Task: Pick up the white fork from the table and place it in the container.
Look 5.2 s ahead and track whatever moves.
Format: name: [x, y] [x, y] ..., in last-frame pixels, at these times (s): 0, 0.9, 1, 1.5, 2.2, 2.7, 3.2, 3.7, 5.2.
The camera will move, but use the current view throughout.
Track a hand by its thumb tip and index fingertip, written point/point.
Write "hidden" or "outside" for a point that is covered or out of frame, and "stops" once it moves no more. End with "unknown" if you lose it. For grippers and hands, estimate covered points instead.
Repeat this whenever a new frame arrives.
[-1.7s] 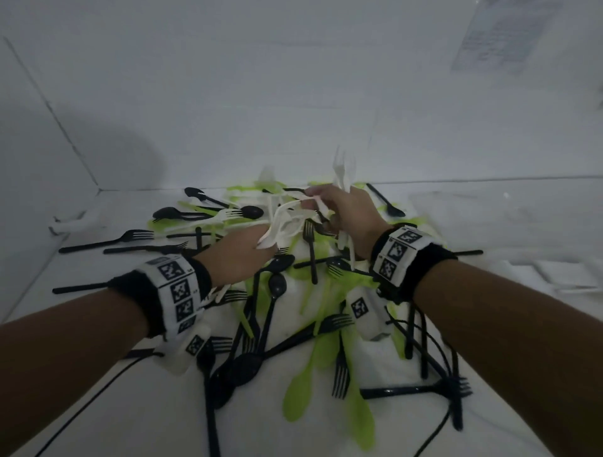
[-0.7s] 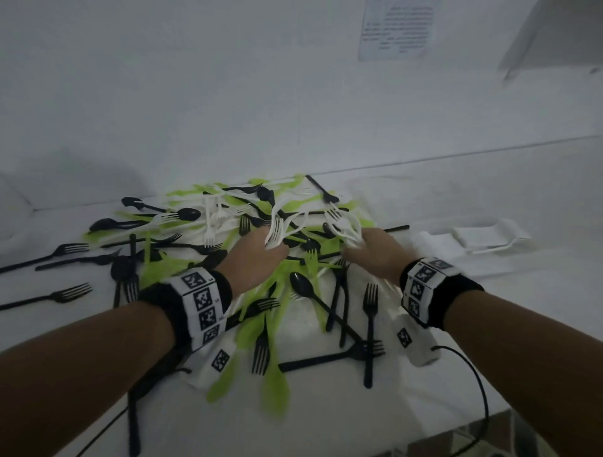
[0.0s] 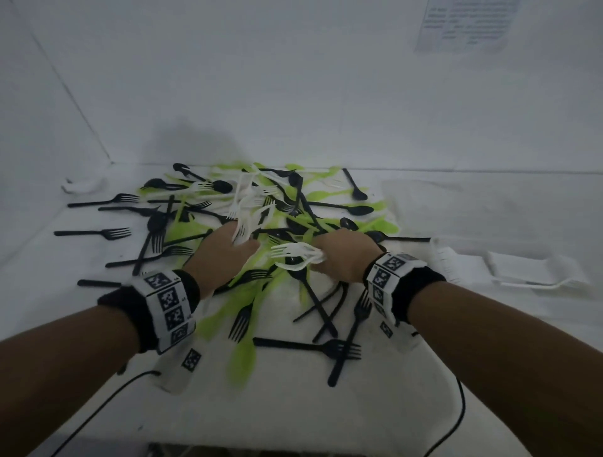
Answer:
bunch of white plastic forks: [247, 222] [276, 202] [290, 202] [302, 214] [295, 217] [295, 215] [279, 215] [269, 229] [281, 202]
bunch of white plastic forks: [300, 253] [360, 193] [361, 193] [353, 214] [334, 214] [332, 210] [331, 212] [349, 200] [319, 207]
left hand: [258, 237]/[248, 243] [283, 210]/[280, 219] [295, 209]/[294, 219] [316, 217]/[322, 221] [310, 217]/[318, 231] [312, 216]/[307, 239] [300, 215]/[308, 232] [284, 243]/[279, 242] [294, 201]/[301, 186]
right hand: [311, 260]/[320, 258] [348, 202]/[348, 204] [346, 203]/[346, 207] [333, 205]/[333, 212] [324, 197]/[318, 210] [325, 195]/[320, 206] [318, 189]/[314, 209] [357, 174]/[349, 185] [315, 191]/[305, 206]

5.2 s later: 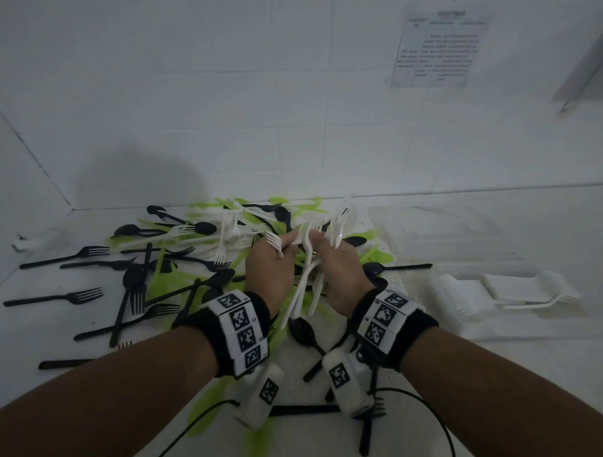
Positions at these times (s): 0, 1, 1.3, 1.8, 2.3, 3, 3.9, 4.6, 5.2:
bunch of white plastic forks: [277, 246] [332, 260] [333, 267] [317, 276] [315, 288] [288, 278] [281, 274] [279, 284] [284, 280]
bunch of white plastic forks: [318, 247] [355, 241] [355, 248] [344, 242] [347, 262] [336, 249] [315, 252] [300, 246] [297, 246]
left hand: [292, 244]/[297, 227] [326, 254]/[336, 254] [339, 254]/[337, 249] [321, 262]/[336, 246] [339, 266]/[335, 259] [296, 259]/[301, 253] [296, 249]/[289, 241] [280, 251]/[282, 249] [283, 253]/[292, 246]
right hand: [313, 231]/[302, 246] [332, 236]/[322, 249] [332, 241]/[319, 254] [325, 245]/[314, 254] [318, 240]/[323, 224] [323, 242]/[331, 241] [297, 257]/[284, 252] [287, 259]/[289, 250] [282, 253]/[286, 247]

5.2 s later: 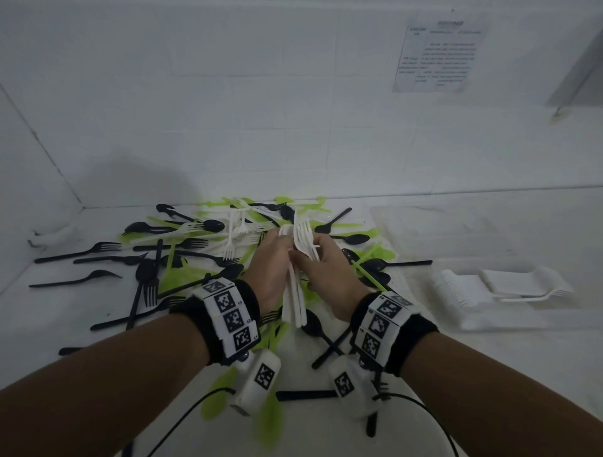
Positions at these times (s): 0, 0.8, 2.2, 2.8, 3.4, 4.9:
bunch of white plastic forks: [293, 273] [290, 267] [277, 266] [263, 262] [264, 262] [556, 294]
left hand: [292, 248]/[300, 241] [306, 238]/[296, 234] [269, 239]/[275, 233] [261, 218]/[271, 227] [266, 232]/[265, 215] [544, 295]/[544, 284]
right hand: [292, 246]/[295, 241] [302, 265]/[290, 258] [286, 247]/[269, 229] [283, 243]/[268, 225] [287, 252]/[270, 239] [582, 297]/[563, 286]

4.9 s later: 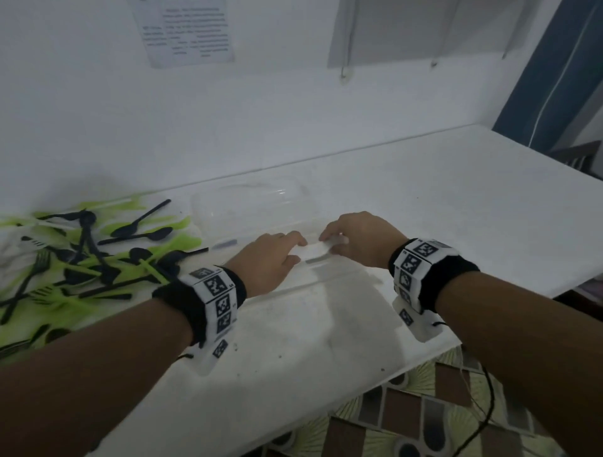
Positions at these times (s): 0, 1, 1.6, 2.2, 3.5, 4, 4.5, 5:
bunch of white plastic forks: [313, 251] [318, 246] [318, 248] [248, 261] hidden hidden hidden hidden
left hand: [296, 255]/[304, 243] [301, 258]/[300, 256] [298, 251]/[299, 257] [184, 225]/[157, 174] outside outside outside outside
right hand: [331, 248]/[322, 241] [340, 248]/[335, 237] [343, 241]/[341, 248] [212, 207]/[213, 185] [40, 253]/[32, 239] outside/[4, 219] outside [11, 253]/outside

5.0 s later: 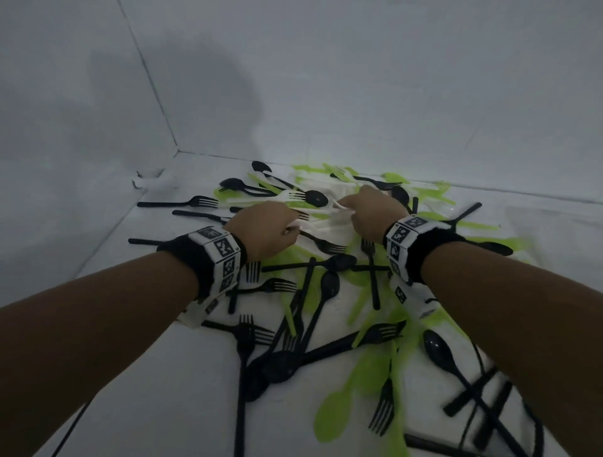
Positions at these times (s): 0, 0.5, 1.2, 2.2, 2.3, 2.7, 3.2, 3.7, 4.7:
bunch of white plastic forks: [296, 224] hidden hidden [225, 182] [232, 187] [244, 198] [270, 198] [253, 183] [254, 172]
bunch of white plastic forks: [339, 203] [362, 167] [380, 188] [305, 208] [303, 204] [307, 188] [325, 190] [319, 172] [317, 163]
left hand: [295, 227]/[286, 234] [316, 230]/[316, 222] [328, 230]/[322, 227] [233, 182]/[230, 180] [228, 200]/[230, 199] [229, 202]/[227, 208] [255, 202]/[249, 202] [237, 189]/[235, 187] [261, 180]/[259, 184]
right hand: [359, 212]/[336, 205] [352, 168]/[371, 180] [378, 187]/[382, 212] [311, 218]/[315, 219] [316, 216]/[317, 215] [316, 197]/[322, 199] [318, 204]/[325, 207] [314, 183]/[317, 198] [316, 181]/[323, 183]

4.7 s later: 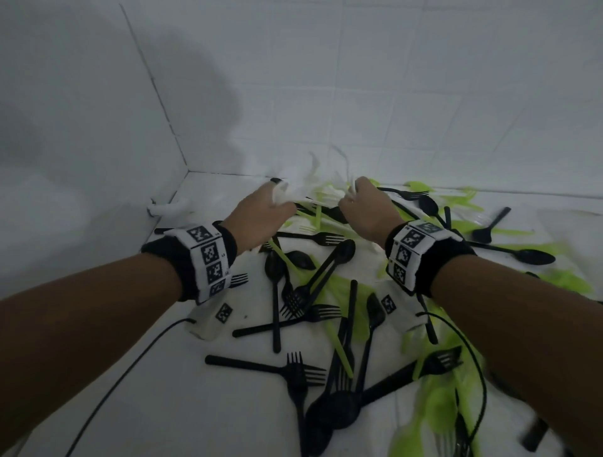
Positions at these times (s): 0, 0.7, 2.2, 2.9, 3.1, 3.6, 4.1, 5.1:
bunch of white plastic forks: [283, 193] [300, 227] [332, 215] [475, 300] [511, 325] [557, 333] [520, 309] [487, 285]
bunch of white plastic forks: [347, 179] [344, 195] [417, 193] [545, 292] [567, 314] [589, 302] [589, 298] [568, 304]
left hand: [294, 203]/[291, 207] [285, 229]/[286, 221] [360, 209]/[359, 230] [510, 309]/[507, 319] [557, 340]/[543, 338] [594, 358]/[598, 360] [537, 325]/[536, 328] [503, 302]/[512, 312]
right hand: [347, 198]/[354, 200] [345, 209]/[357, 217] [405, 210]/[387, 213] [524, 286]/[513, 310] [533, 304]/[524, 325] [554, 293]/[536, 296] [580, 288]/[557, 303] [547, 285]/[549, 326]

